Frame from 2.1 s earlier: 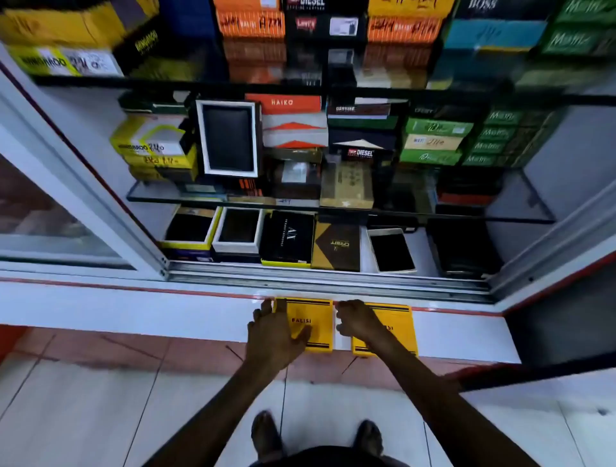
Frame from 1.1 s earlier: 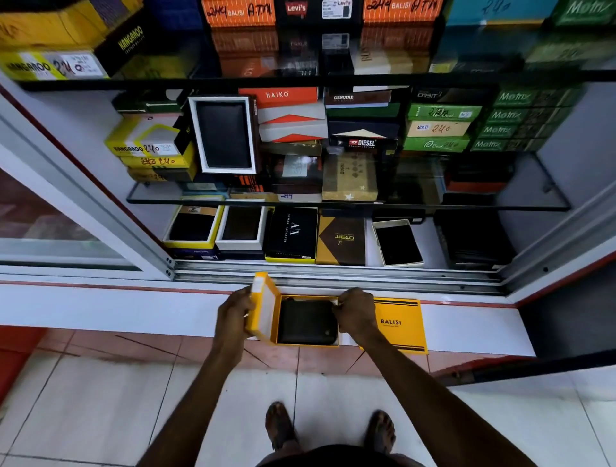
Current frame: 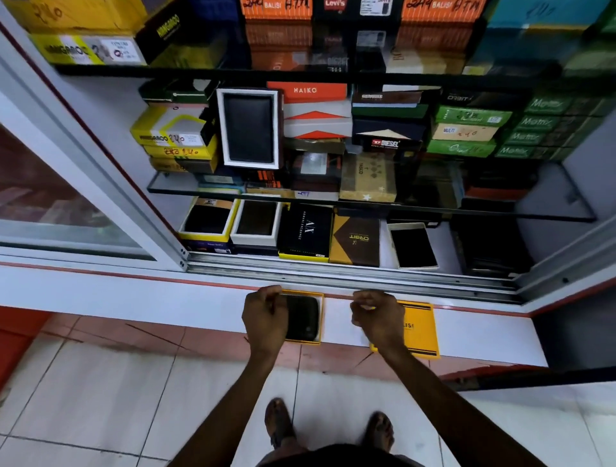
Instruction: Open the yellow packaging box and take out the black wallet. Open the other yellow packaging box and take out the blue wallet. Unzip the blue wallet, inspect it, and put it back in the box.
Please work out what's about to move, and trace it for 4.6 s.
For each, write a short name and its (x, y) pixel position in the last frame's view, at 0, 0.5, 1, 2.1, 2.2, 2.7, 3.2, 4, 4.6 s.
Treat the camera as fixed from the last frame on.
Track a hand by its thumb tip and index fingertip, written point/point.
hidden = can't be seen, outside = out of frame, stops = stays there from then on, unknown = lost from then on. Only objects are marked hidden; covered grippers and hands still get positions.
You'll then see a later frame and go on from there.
yellow wallet box: (410, 329) (408, 328) (419, 324) (404, 327) (403, 327) (397, 337) stops
blue zip wallet: hidden hidden hidden (394, 326) (394, 326) (387, 324) (398, 248) (378, 236) (362, 161)
left hand: (280, 297)/(281, 290) (411, 321)/(380, 308) (468, 339)/(391, 313) (362, 322)/(366, 338) (363, 320)/(366, 335) (375, 311)/(378, 317) (371, 223)/(378, 230) (365, 209)/(370, 195) (327, 151)/(331, 153)
right hand: (353, 307)/(353, 301) (454, 307)/(432, 325) (465, 309)/(441, 319) (423, 326)/(421, 325) (421, 325)/(417, 326) (393, 309)/(409, 313) (421, 249)/(444, 257) (400, 179)/(389, 168) (451, 148)/(448, 135)

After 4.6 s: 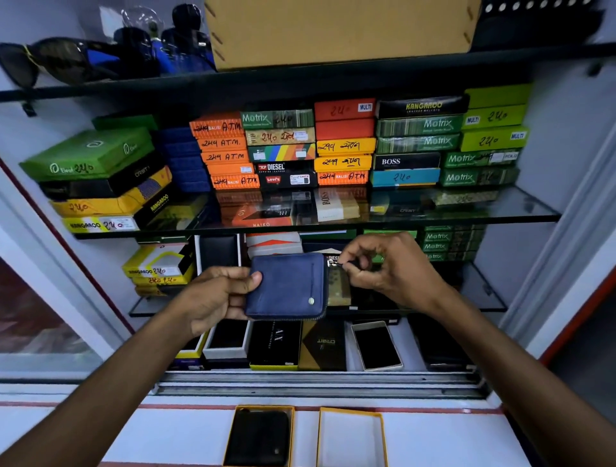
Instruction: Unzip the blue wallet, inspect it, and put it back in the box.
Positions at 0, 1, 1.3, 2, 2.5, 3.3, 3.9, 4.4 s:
blue zip wallet: (286, 286) (292, 270) (294, 268) (299, 317) (339, 331) (348, 340) (354, 428) (353, 443)
left hand: (263, 280)/(271, 279) (271, 282)/(276, 279) (277, 279)/(282, 277) (273, 312)/(286, 294) (306, 317)/(316, 310) (308, 347)/(312, 351) (335, 421)/(330, 413) (335, 428)/(328, 426)
right hand: (345, 273)/(339, 266) (338, 274)/(339, 272) (297, 318)/(299, 317) (354, 282)/(353, 276) (340, 268)/(338, 250) (390, 343)/(389, 340) (388, 426)/(383, 430) (377, 439)/(380, 449)

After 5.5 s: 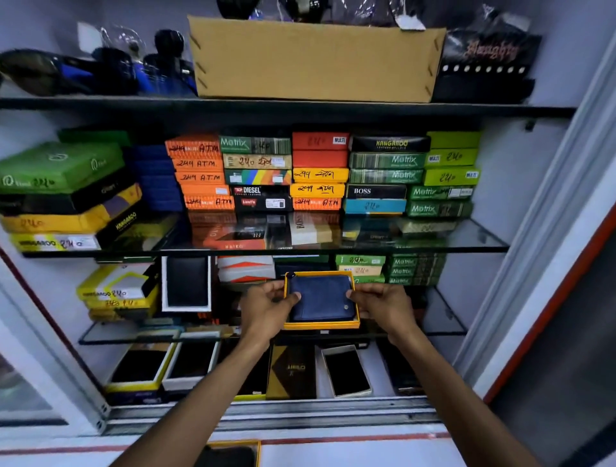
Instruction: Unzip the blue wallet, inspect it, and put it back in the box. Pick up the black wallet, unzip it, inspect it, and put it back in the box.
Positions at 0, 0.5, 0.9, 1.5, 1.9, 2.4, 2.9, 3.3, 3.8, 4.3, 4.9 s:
yellow wallet box: (231, 454) (231, 454) (231, 454) outside outside stops
yellow wallet box: (321, 300) (329, 280) stops
black zip wallet: (229, 457) (229, 457) (229, 457) outside outside (210, 464) (216, 424) (213, 432) (225, 356) (239, 299) (246, 317)
blue zip wallet: (321, 299) (329, 280) stops
left hand: (299, 295)/(291, 284) (311, 289)/(301, 265) (311, 296)/(297, 269) outside outside (194, 435)/(195, 457) (220, 401)/(221, 387) (217, 403)/(224, 394) (201, 349)/(212, 354) (224, 316)/(232, 321) (233, 329)/(238, 325)
right hand: (349, 292)/(353, 288) (352, 280)/(358, 272) (351, 286)/(359, 273) outside outside/(242, 459) (228, 454)/(246, 437) (226, 380)/(213, 362) (229, 379)/(223, 371) (272, 325)/(267, 320) (245, 341)/(244, 331) (297, 303)/(295, 300)

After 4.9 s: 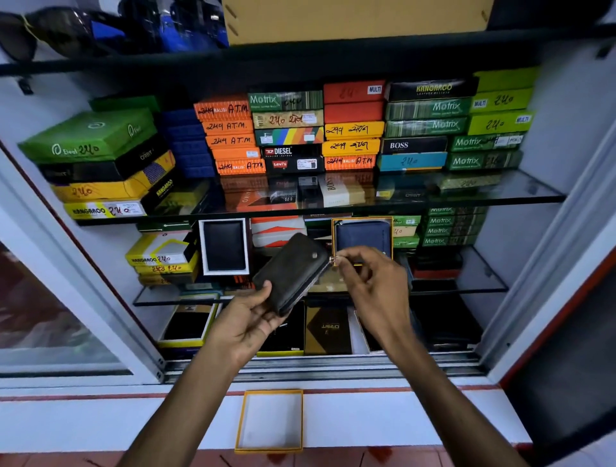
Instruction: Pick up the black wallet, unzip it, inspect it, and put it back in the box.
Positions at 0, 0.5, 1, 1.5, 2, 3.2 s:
yellow wallet box: (270, 421) (270, 421) (270, 421) (270, 421) (270, 421) (268, 374)
black zip wallet: (292, 273) (317, 320) (307, 298) (297, 324) (278, 377) (267, 375)
left hand: (277, 286)/(280, 283) (289, 308)/(306, 298) (278, 297)/(286, 292) (257, 336)/(268, 338) (249, 384)/(245, 371) (243, 370)/(239, 366)
right hand: (339, 259)/(336, 257) (305, 276)/(299, 275) (345, 269)/(337, 282) (341, 322)/(341, 321) (309, 373)/(307, 359) (301, 374)/(305, 364)

